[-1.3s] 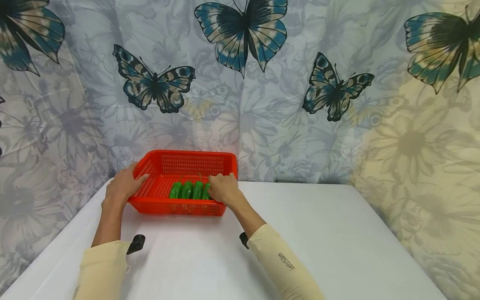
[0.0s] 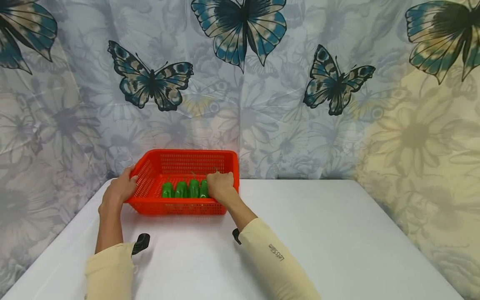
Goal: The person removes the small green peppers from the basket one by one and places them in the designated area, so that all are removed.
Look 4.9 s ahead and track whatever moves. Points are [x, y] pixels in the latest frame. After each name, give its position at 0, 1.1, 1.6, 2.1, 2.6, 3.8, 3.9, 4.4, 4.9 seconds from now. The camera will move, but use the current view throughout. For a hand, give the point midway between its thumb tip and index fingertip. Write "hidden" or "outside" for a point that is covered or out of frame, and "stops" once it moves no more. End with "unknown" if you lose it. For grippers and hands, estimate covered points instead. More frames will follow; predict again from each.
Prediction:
small green pepper: hidden [240, 158] [251, 170] [255, 181] [257, 189] [254, 197] stops
right hand: [218, 188] [249, 153] [263, 168] [267, 183] [265, 190] [257, 195] [257, 195] [258, 193] [257, 178]

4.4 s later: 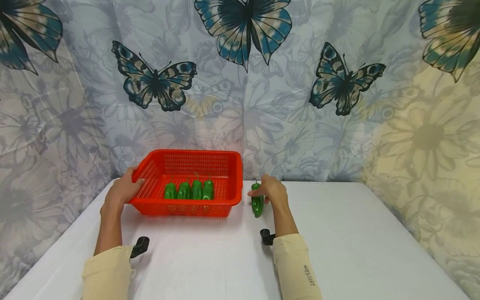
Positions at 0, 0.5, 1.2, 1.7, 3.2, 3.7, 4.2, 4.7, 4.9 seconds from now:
small green pepper: [209, 191] [209, 191] [209, 191] [206, 191] [205, 175] [208, 163] [215, 162] [224, 159] [231, 160]
right hand: [261, 195] [261, 179] [214, 171] [205, 193] [214, 178] [217, 167] [225, 166] [236, 163] [242, 162]

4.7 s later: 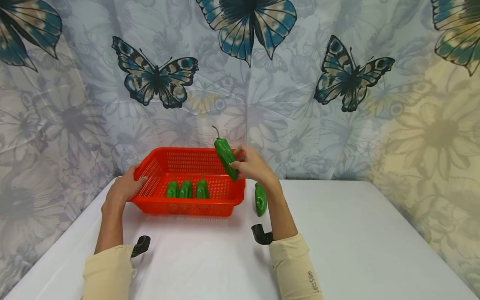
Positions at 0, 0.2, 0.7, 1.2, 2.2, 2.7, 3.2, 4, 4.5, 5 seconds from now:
small green pepper: [227, 157] [234, 158] [257, 167] [279, 187] [270, 197] [269, 204] [268, 205] [269, 203] stops
right hand: [238, 162] [244, 160] [268, 167] [289, 188] [278, 197] [267, 182] [264, 194] [265, 193] [263, 173] [224, 164]

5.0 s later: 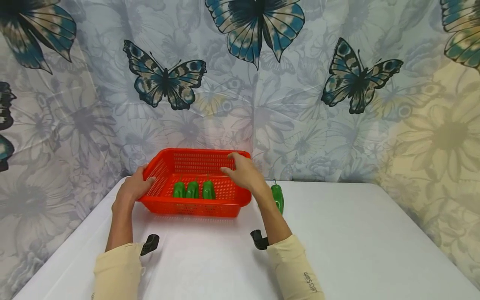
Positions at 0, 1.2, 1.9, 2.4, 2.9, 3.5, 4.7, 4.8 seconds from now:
small green pepper: [209, 190] [205, 190] [211, 191] [213, 189] [214, 186] [216, 181] [232, 163] [241, 159]
right hand: [231, 165] [214, 199] [220, 197] [224, 191] [228, 191] [224, 184] [243, 161] [251, 158]

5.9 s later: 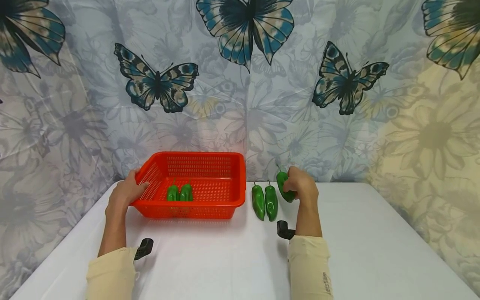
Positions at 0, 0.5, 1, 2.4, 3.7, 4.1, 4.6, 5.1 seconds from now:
small green pepper: [285, 186] [283, 197] [282, 198] stops
small green pepper: [186, 193] [186, 193] [186, 193] [186, 193] [185, 192] [185, 192] [196, 191] [200, 179]
right hand: [294, 186] [293, 198] [292, 193] [256, 165] [187, 200] [191, 198] [199, 193] [208, 182]

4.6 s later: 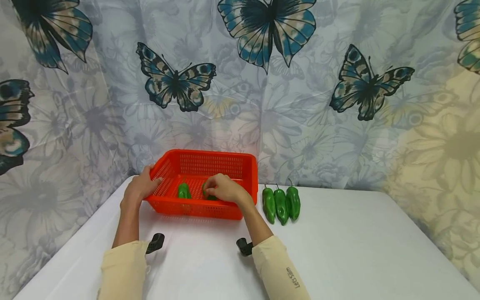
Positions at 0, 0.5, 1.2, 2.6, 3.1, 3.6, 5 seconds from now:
small green pepper: [208, 190] [213, 178] [223, 163] [286, 162] [309, 186] [307, 204] hidden
right hand: [211, 193] [221, 182] [233, 169] [300, 165] [325, 188] [321, 206] [282, 164]

